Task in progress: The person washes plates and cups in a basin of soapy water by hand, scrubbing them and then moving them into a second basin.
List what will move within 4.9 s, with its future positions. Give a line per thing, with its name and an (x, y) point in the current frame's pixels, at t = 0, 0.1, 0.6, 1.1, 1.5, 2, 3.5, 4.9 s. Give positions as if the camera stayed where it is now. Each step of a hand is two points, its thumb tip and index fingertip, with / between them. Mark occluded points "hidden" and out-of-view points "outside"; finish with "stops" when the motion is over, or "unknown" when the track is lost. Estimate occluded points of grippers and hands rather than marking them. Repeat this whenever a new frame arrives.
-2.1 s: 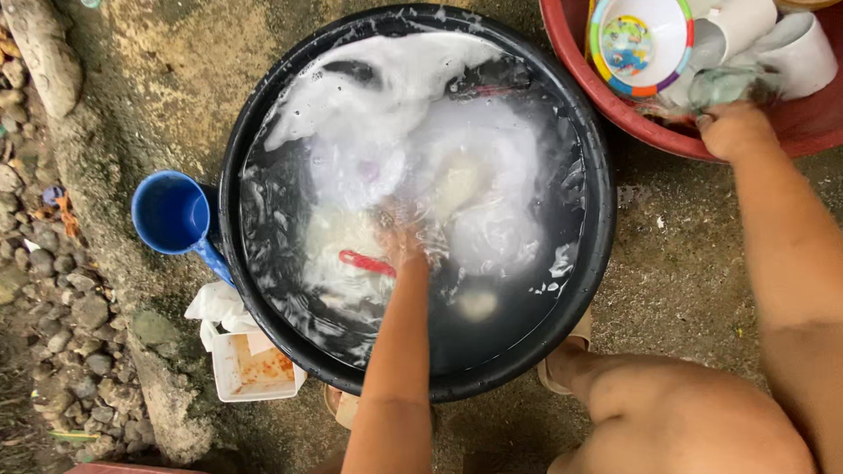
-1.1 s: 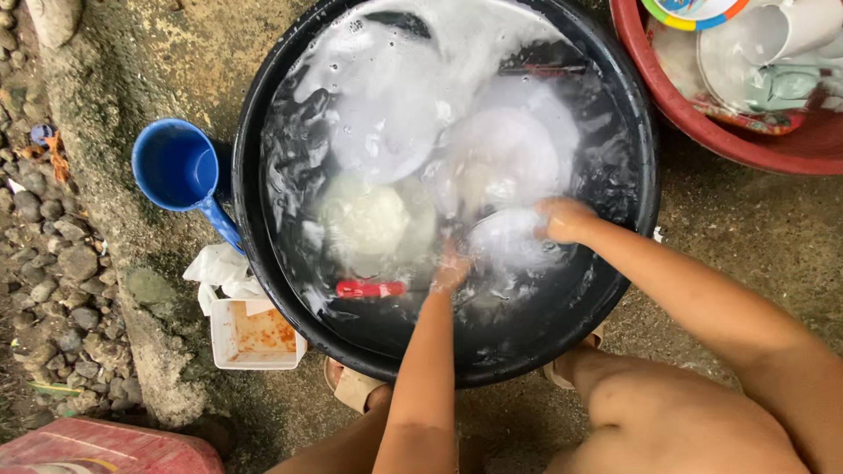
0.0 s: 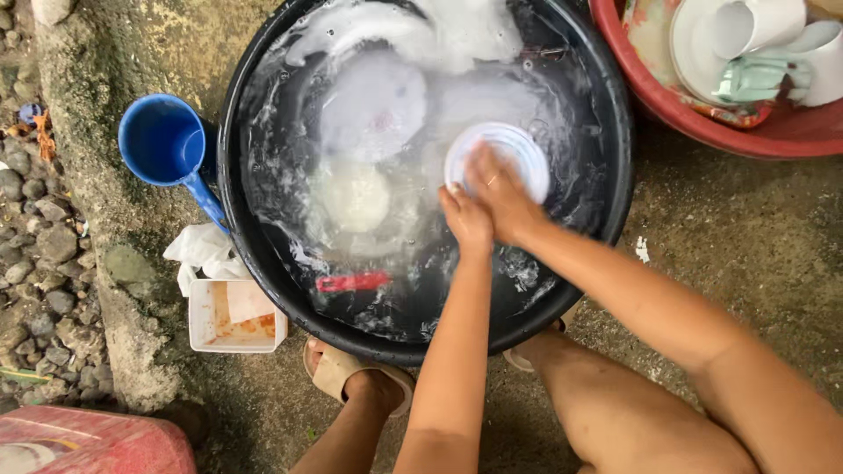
small blue-patterned saucer: (497, 166) (494, 161) (494, 188) (462, 195) (470, 186) (497, 173) (693, 32) (693, 32)
left hand: (457, 184)/(461, 184) (452, 187)/(457, 183) (462, 198)/(456, 191) (404, 178)/(439, 164) (437, 171)/(441, 173) (428, 156)/(452, 147) (486, 217)/(452, 187) (419, 184)/(420, 173)
right hand: (476, 203)/(469, 150) (485, 213)/(469, 162) (501, 185)/(519, 130) (496, 217)/(471, 206) (540, 139)/(522, 148) (521, 172)/(530, 150) (504, 161)/(534, 151) (488, 170)/(502, 96)

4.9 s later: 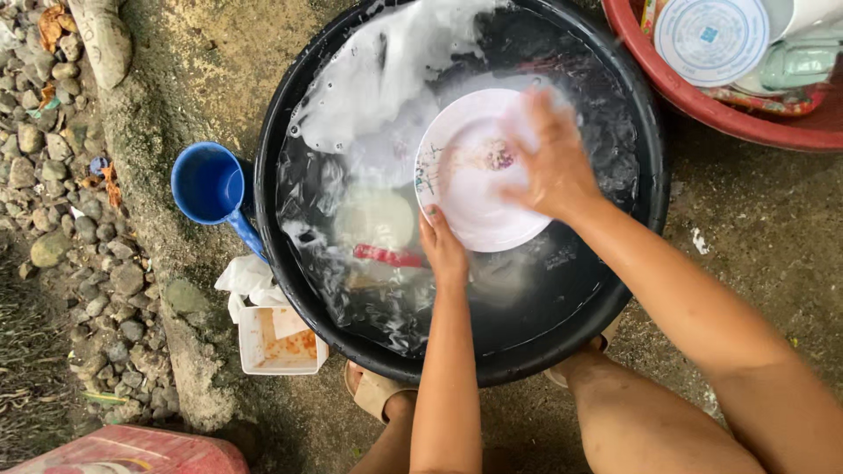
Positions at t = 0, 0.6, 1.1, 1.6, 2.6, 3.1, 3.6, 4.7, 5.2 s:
pale pink floral deep plate: (487, 170) (436, 188) (451, 187) (452, 178) (519, 241) (458, 314) (454, 316) (381, 191) (415, 210)
left hand: (434, 209)/(437, 197) (396, 205)/(405, 198) (421, 197)/(426, 203) (398, 200)/(410, 206) (507, 267)/(510, 241) (410, 447)/(413, 413) (406, 421)/(394, 404) (341, 251)/(326, 225) (352, 258)/(344, 238)
right hand: (501, 191)/(509, 119) (549, 177)/(538, 155) (466, 185)/(445, 190) (577, 131)/(552, 140) (548, 453)/(517, 345) (546, 451)/(515, 373) (533, 388)/(524, 378) (568, 222)/(561, 216) (403, 252)/(388, 221)

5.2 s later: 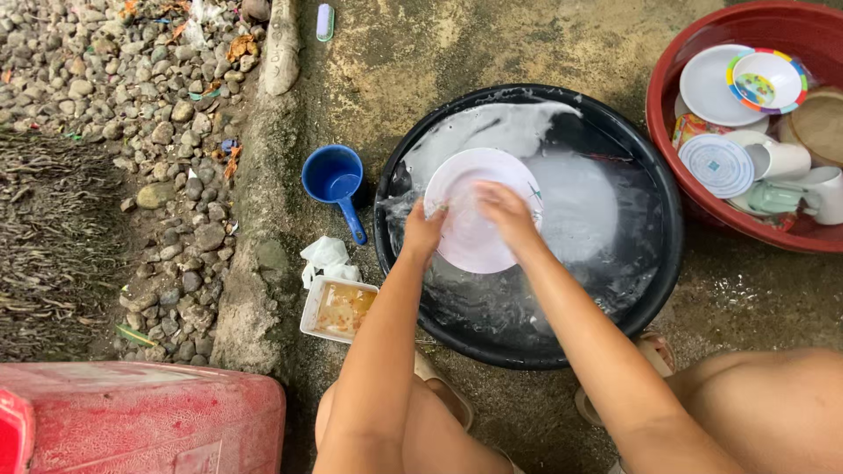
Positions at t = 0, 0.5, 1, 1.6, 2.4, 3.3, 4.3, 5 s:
pale pink floral deep plate: (482, 209) (465, 214) (479, 197) (452, 203) (721, 162) (691, 139) stops
large plain white plate: (569, 204) (569, 204) (569, 204) (569, 204) (569, 204) (564, 204) (545, 247) (530, 232)
left hand: (446, 209)/(441, 198) (442, 209)/(430, 194) (449, 212)/(480, 193) (478, 228)/(502, 214) (450, 230)/(442, 192) (479, 249)/(482, 248) (495, 256)/(474, 250) (477, 244)/(477, 249)
right hand: (485, 207)/(480, 188) (564, 262)/(549, 266) (565, 207)/(564, 198) (514, 216)/(494, 212) (741, 176)/(728, 169) (579, 239)/(590, 241) (595, 248)/(591, 245) (493, 232)/(505, 205)

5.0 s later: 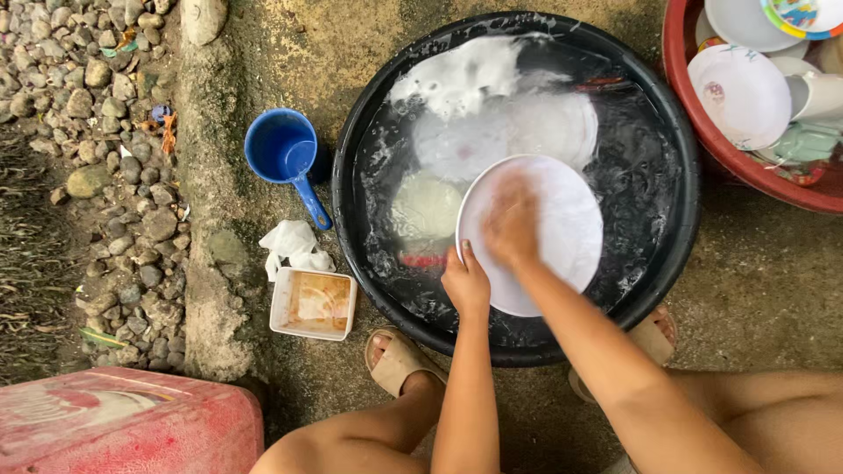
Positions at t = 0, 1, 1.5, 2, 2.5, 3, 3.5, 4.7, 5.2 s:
large plain white plate: (529, 234) (521, 237) (462, 208) (500, 209) (576, 129) (767, 99) (780, 51) stops
white plate with red rings: hidden hidden hidden hidden (543, 156) (543, 156) (543, 156) (572, 203) (601, 235)
left hand: (465, 244)/(466, 247) (422, 242)/(433, 225) (404, 238)/(418, 231) (406, 246)/(421, 231) (487, 236)/(470, 225) (486, 238)/(479, 231) (474, 238)/(468, 231) (462, 238)/(456, 231) (519, 262)/(496, 255)
right hand: (484, 225)/(498, 189) (596, 182)/(597, 188) (584, 181)/(568, 179) (585, 194)/(583, 178) (602, 190)/(608, 158) (738, 142)/(745, 100) (661, 161)/(679, 113) (604, 221)/(650, 194) (644, 242)/(676, 227)

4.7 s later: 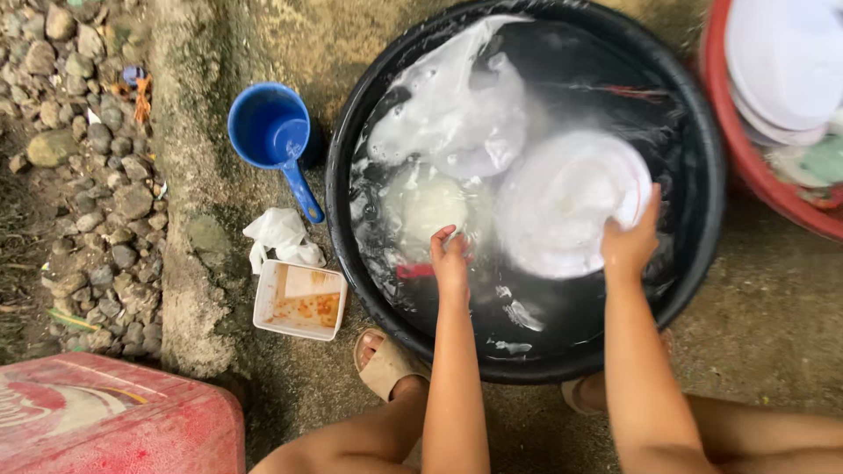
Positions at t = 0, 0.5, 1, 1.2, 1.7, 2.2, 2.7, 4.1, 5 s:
white plate with red rings: (576, 203) (618, 252) (576, 273) (534, 278) (495, 270) (528, 265) (500, 254) (496, 260) outside
white plate with orange and black arcs: hidden (602, 317) (523, 354) (483, 344) (425, 229) (509, 185) hidden (414, 216) (439, 220)
left hand: (460, 236)/(453, 228) (519, 264)/(494, 254) (521, 309)/(499, 283) (492, 301)/(459, 287) (451, 303)/(418, 291) (450, 279)/(452, 272) (426, 279)/(430, 276) (439, 263)/(428, 254) (445, 276)/(400, 276)
right hand: (607, 222)/(656, 196) (660, 256)/(695, 242) (629, 296)/(653, 287) (592, 295)/(593, 282) (634, 242)/(624, 239) (488, 257)/(485, 221) (528, 244)/(558, 204) (515, 234)/(503, 205) (783, 154)/(783, 122)

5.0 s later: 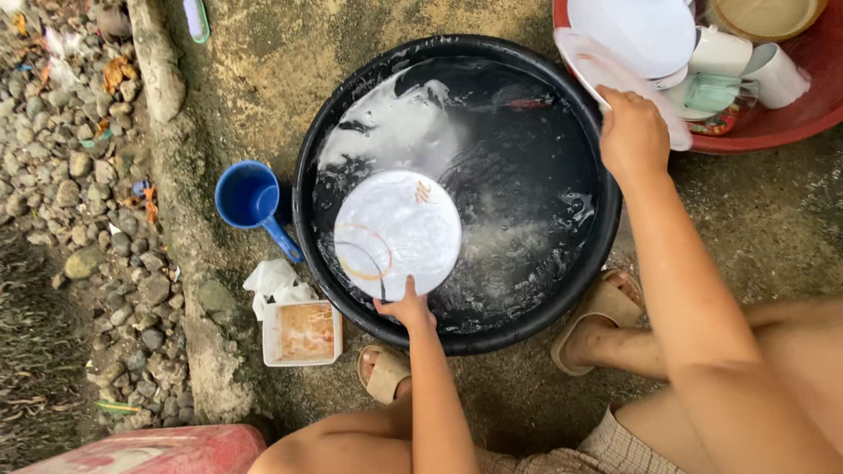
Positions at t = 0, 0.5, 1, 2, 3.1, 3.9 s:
white plate with red rings: (622, 88) (633, 46) (641, 31) stops
white plate with orange and black arcs: (398, 234) (439, 232) (434, 232) (412, 229) (416, 233) (431, 245)
left hand: (412, 280)/(377, 290) (422, 267)/(392, 260) (404, 263)/(378, 265) (376, 263)/(365, 262) (355, 285)/(354, 280) (368, 274)/(381, 269)
right hand: (607, 111)/(599, 90) (632, 96)/(637, 73) (547, 187)/(533, 189) (532, 181)/(520, 183) (455, 212)/(487, 152) (579, 197)/(587, 183)

